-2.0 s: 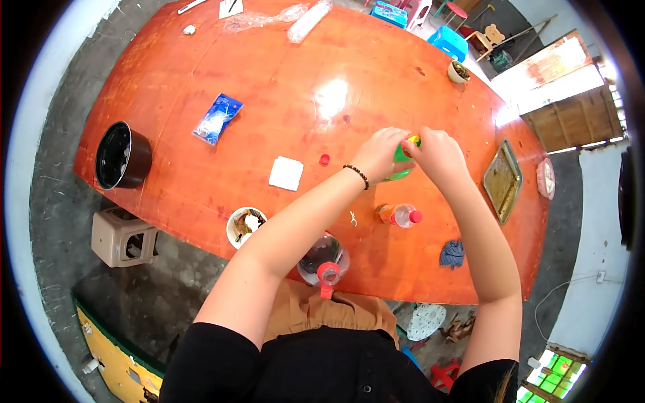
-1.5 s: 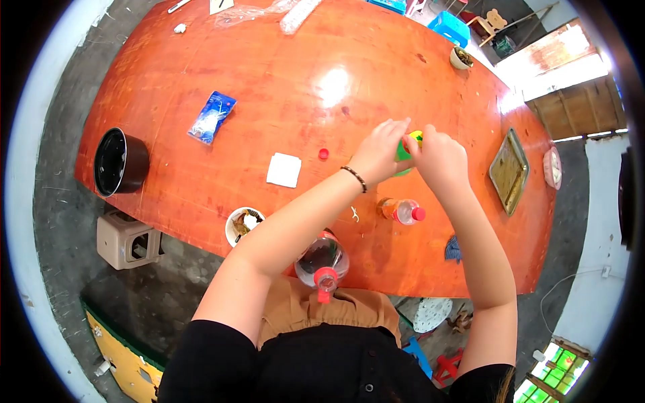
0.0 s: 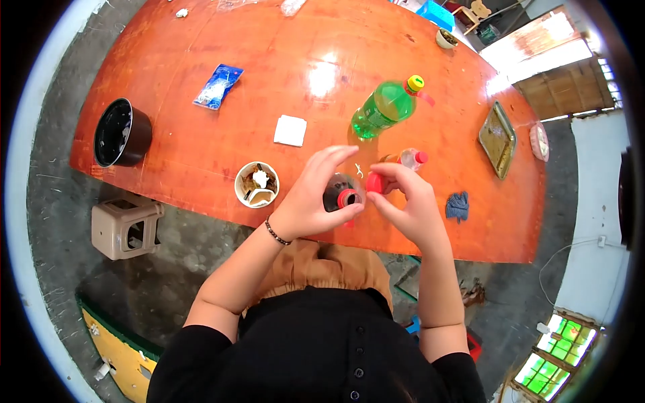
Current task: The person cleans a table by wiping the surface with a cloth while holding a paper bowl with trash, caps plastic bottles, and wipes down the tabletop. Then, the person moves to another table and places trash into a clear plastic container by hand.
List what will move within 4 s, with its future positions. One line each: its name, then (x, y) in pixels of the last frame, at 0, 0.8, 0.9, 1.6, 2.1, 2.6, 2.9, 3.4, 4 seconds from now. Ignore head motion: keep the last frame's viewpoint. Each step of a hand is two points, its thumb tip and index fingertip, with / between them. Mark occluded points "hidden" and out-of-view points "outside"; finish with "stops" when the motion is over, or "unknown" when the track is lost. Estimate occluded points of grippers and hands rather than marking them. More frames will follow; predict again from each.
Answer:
cola bottle: (341, 192) (334, 201) (335, 202) (333, 203) (339, 196) (340, 187) (355, 189) (361, 191) (353, 181)
red cola bottle cap: (375, 183) (354, 199) (350, 201) (353, 201) (368, 185) hidden hidden hidden (358, 170)
left hand: (360, 204)/(357, 156) (349, 222)/(353, 187) (350, 223)/(353, 188) (352, 226)/(356, 188) (362, 212)/(363, 174) (385, 195)/(381, 166) (382, 211)/(390, 187) (384, 208)/(395, 183) (368, 181)/(363, 161)
right hand: (374, 193)/(377, 168) (345, 207)/(363, 193) (340, 218)/(357, 200) (344, 219)/(358, 196) (358, 183)/(359, 153) (384, 159)/(387, 141) (389, 188)/(370, 171) (395, 185)/(380, 163) (418, 158)/(421, 131)

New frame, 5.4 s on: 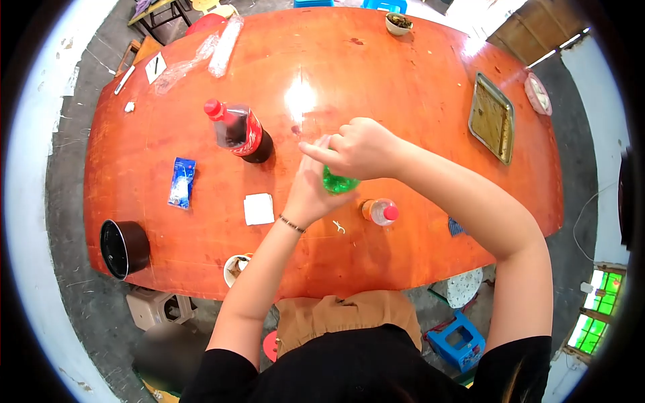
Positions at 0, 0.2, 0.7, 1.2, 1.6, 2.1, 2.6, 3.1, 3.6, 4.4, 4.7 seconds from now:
green soda bottle: (340, 175) (332, 179) (342, 173) (330, 158) (287, 124) stops
yellow bottle cap: hidden hidden hidden (331, 140) (266, 96) (273, 87) stops
small amber drink bottle: (379, 212) (379, 212) (379, 212) (379, 212) (378, 211) (359, 174) (318, 143) stops
paper bowl with trash: (239, 270) (239, 270) (239, 270) (239, 270) (239, 270) (239, 270) (239, 270) (247, 269) (297, 279) (382, 310) (371, 323)
left hand: (354, 184)/(338, 146) (356, 174)/(338, 144) (364, 185)/(354, 148) (350, 167)/(327, 137) (299, 112)/(255, 96) (266, 167)/(239, 146) (227, 296)/(229, 291) (236, 280)/(238, 276) (276, 291)/(281, 272) (368, 326)/(363, 311) (361, 338)/(357, 325)
right hand: (336, 154)/(320, 144) (330, 150)/(320, 126) (346, 153)/(325, 136) (362, 159)/(370, 145) (388, 222)/(395, 209) (363, 167)/(371, 163) (319, 141)/(326, 124) (406, 242)/(413, 228) (455, 251)/(469, 237) (456, 238)/(463, 225) (452, 219)/(456, 206)

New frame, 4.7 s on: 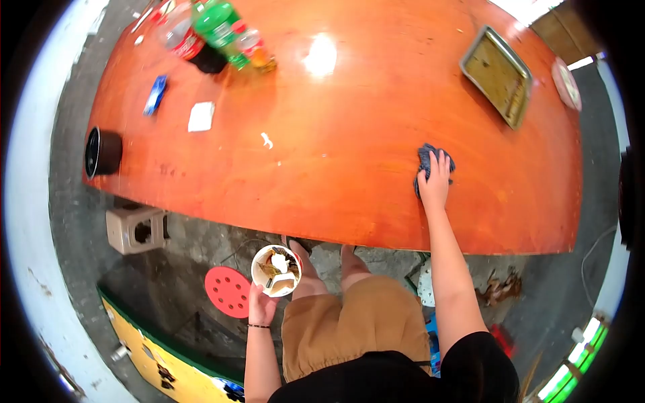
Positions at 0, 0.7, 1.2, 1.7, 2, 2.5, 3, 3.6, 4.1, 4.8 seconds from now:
paper bowl with trash: (276, 270) (295, 239) (288, 237) (281, 236) (265, 234) (223, 233) (203, 225) (173, 217) (164, 210) (157, 208)
blue-grey striped cloth: (433, 166) (260, 144) (255, 228) (319, 181) (264, 140) (174, 214) (168, 152) (146, 162) (126, 142) (131, 164)
small white scrap: (267, 140) (266, 158) hidden hidden hidden hidden hidden hidden hidden hidden
left hand: (259, 285)/(265, 270) (271, 253)/(270, 244) (268, 252)/(265, 241) (258, 255)/(257, 246) (239, 251)/(239, 242) (197, 248)/(199, 240) (177, 239)/(180, 233) (150, 224)/(154, 221) (140, 216)/(144, 211) (132, 215)/(137, 210)
right hand: (425, 170)/(432, 153) (267, 149)/(254, 142) (269, 237)/(254, 231) (323, 184)/(320, 166) (267, 143)/(263, 127) (189, 223)/(177, 215) (176, 154)/(171, 143) (157, 165)/(150, 157) (133, 141)/(129, 136) (140, 163)/(136, 155)

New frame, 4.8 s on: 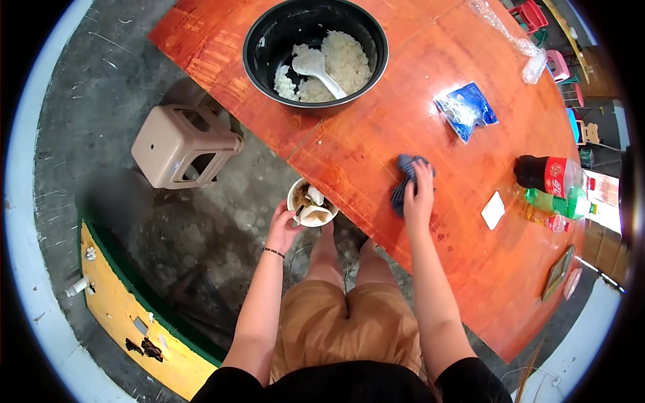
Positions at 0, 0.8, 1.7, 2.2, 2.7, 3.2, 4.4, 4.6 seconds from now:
paper bowl with trash: (312, 203) (296, 209) (436, 250) (494, 279) (488, 281) (467, 271) (500, 337) (506, 331)
blue-grey striped cloth: (410, 180) (423, 213) (491, 268) (491, 268) (487, 272) (446, 235) (477, 323) (487, 315)
white paper napkin: (493, 211) (493, 211) (505, 221) (498, 287) (484, 274) (466, 264) (502, 333) (509, 327)
left hand: (292, 211)/(292, 198) (276, 217)/(278, 200) (419, 259)/(418, 234) (483, 290)/(484, 262) (479, 290)/(476, 268) (464, 283)/(459, 259) (504, 339)/(500, 330) (511, 334)/(508, 322)
right hand: (411, 183)/(412, 165) (417, 222)/(418, 205) (506, 229)/(512, 222) (499, 296)/(502, 287) (527, 297)/(532, 286) (460, 265)/(480, 252) (485, 339)/(492, 337) (497, 327)/(504, 326)

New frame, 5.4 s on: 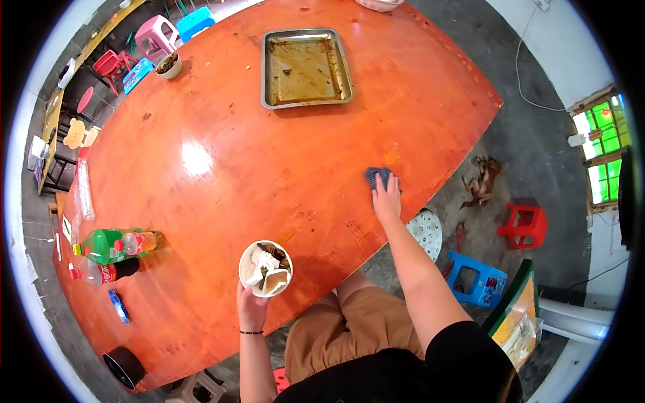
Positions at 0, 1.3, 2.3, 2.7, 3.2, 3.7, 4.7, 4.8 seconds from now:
paper bowl with trash: (266, 268) (534, 232) (533, 140) (527, 110) (502, 53) (487, 34) outside outside
blue-grey striped cloth: (380, 179) (540, 264) (584, 183) (560, 136) (522, 76) (508, 54) outside outside
white paper napkin: (258, 265) (535, 227) (532, 136) (526, 105) (501, 51) (485, 31) outside outside
left hand: (248, 286)/(250, 265) (534, 233)/(531, 230) unknown
right hand: (370, 192)/(375, 175) (566, 270)/(570, 264) (607, 173)/(605, 161) (579, 127)/(579, 119) (536, 63)/(532, 59) (523, 41)/(518, 38) outside outside

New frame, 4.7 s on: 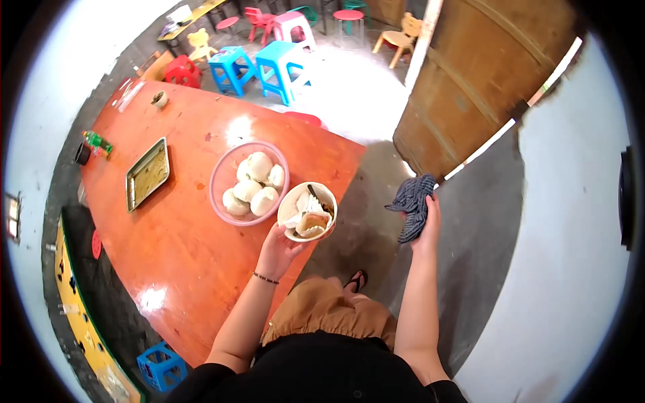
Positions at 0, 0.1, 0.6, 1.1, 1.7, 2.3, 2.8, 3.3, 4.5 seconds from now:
paper bowl with trash: (307, 212) (302, 200) (306, 139) (323, 100) (304, 83) (278, 66) (252, 32) (210, 68) (159, 93)
blue-grey striped cloth: (413, 206) (399, 178) (375, 116) (395, 55) (357, 38) (329, 25) (289, 10) (230, 26) (139, 107)
white paper napkin: (300, 209) (295, 198) (298, 142) (319, 100) (300, 85) (274, 68) (248, 33) (207, 69) (157, 95)
left hand: (282, 225)/(292, 216) (277, 214)/(285, 205) (289, 151)/(291, 150) (323, 107)/(321, 108) (307, 90)/(304, 91) (280, 69)/(277, 75) (252, 33)/(252, 37) (212, 66)/(212, 73) (158, 87)/(160, 94)
right hand: (431, 197)/(426, 187) (417, 167)/(409, 158) (384, 103)/(373, 101) (401, 46)/(392, 47) (359, 28)/(351, 31) (329, 17)/(323, 21) (289, 4)/(283, 8) (230, 21)/(224, 27) (143, 107)/(138, 107)

